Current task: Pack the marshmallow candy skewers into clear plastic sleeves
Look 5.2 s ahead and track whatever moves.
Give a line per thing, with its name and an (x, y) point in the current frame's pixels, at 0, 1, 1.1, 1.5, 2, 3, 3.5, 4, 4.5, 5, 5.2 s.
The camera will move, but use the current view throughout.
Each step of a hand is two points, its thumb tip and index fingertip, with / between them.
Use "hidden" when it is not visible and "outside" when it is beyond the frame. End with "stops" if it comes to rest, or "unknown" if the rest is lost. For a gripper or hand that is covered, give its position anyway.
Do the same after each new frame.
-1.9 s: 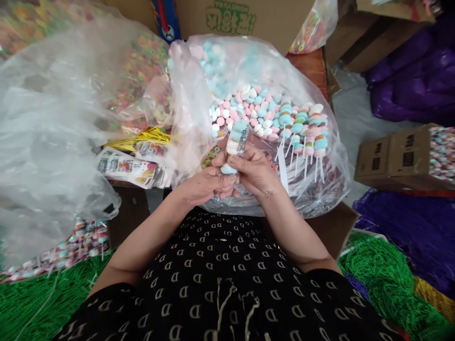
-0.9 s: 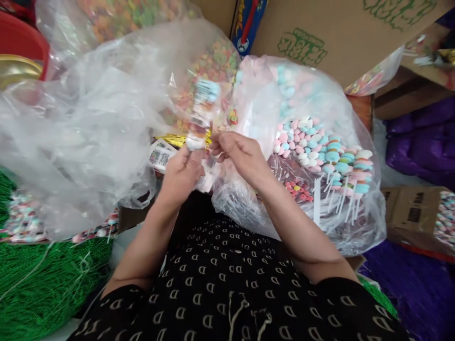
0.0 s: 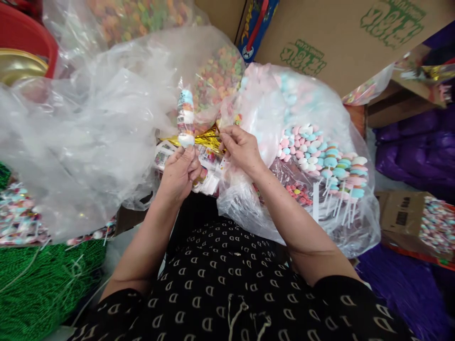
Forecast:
sleeved marshmallow skewer with white base: (186, 117) (227, 126) (231, 127) (252, 143) (257, 145) (255, 136) (261, 160) (275, 191) (308, 244) (368, 301) hidden
gold twist tie: (218, 134) (230, 156) (234, 158) (229, 164) (237, 173) (243, 164) (269, 156) (283, 179) hidden hidden hidden
right hand: (219, 134)/(215, 136) (228, 159)/(225, 163) (231, 159)/(228, 161) (237, 168)/(238, 168) (240, 169)/(242, 172) (247, 165)/(246, 174) (269, 157)/(268, 168) (286, 182)/(282, 190) (310, 200)/(303, 205) (373, 280)/(370, 283) (377, 268)/(377, 268)

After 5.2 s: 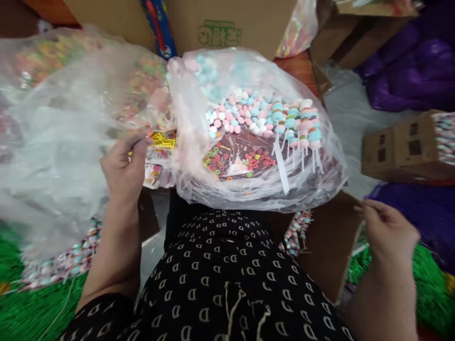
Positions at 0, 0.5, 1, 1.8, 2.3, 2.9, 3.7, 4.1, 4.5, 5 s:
clear printed plastic sleeve: hidden hidden (151, 164) (224, 164) (233, 160) (233, 156) (217, 145) (221, 151) (223, 153) (227, 154)
pink and blue marshmallow skewer: hidden hidden hidden hidden hidden (289, 115) (266, 143) (262, 157) (264, 157) (262, 162)
left hand: (145, 144)/(148, 139) (159, 161)/(158, 155) (157, 144)/(160, 148) (219, 161)/(217, 160) (226, 157)/(221, 167) (221, 140)/(214, 155) (202, 128)/(201, 157) (212, 127)/(210, 154) (210, 125)/(211, 155) (220, 139)/(216, 154)
right hand: (356, 202)/(356, 202) (250, 173)/(243, 168) (213, 158)/(209, 156) (233, 159)/(240, 165) (241, 148)/(250, 167) (273, 126)/(275, 123) (289, 156)/(282, 156) (285, 165)/(280, 163) (289, 168)/(281, 168) (287, 171)/(282, 168)

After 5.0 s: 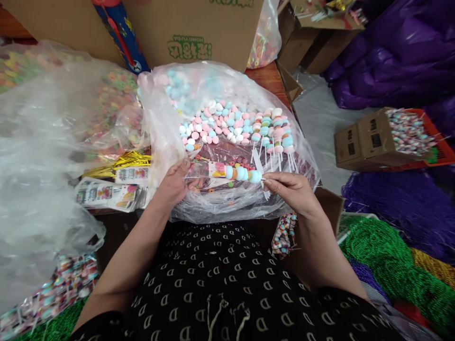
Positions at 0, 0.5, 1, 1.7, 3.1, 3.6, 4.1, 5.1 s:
clear printed plastic sleeve: (203, 170) (208, 181) (207, 173) (196, 154) (195, 160) (196, 150) (198, 150) (187, 150)
pink and blue marshmallow skewer: (240, 173) (236, 182) (230, 180) (214, 167) (198, 162) (199, 152) (199, 151) (187, 150)
left hand: (193, 158)/(193, 170) (197, 172)/(188, 183) (200, 168)/(195, 171) (195, 134)/(205, 144) (203, 144)/(203, 155) (200, 159)/(210, 153) (213, 162)/(216, 161) (210, 154)/(219, 159)
right hand: (263, 182)/(260, 178) (260, 186)/(255, 188) (250, 192)/(246, 192) (230, 186)/(227, 184) (217, 181)/(210, 185) (221, 179)/(215, 186) (220, 179)/(216, 163) (209, 182)/(203, 170)

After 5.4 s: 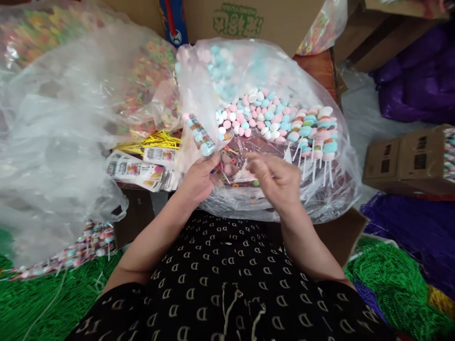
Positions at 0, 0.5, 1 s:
clear printed plastic sleeve: (200, 135) (224, 140) (173, 129)
pink and blue marshmallow skewer: (200, 135) (223, 141) (173, 130)
left hand: (227, 150)/(228, 168) (220, 164)/(211, 172) (171, 153)/(167, 165)
right hand: (245, 164)/(235, 156) (207, 142)/(203, 135) (163, 140)/(167, 132)

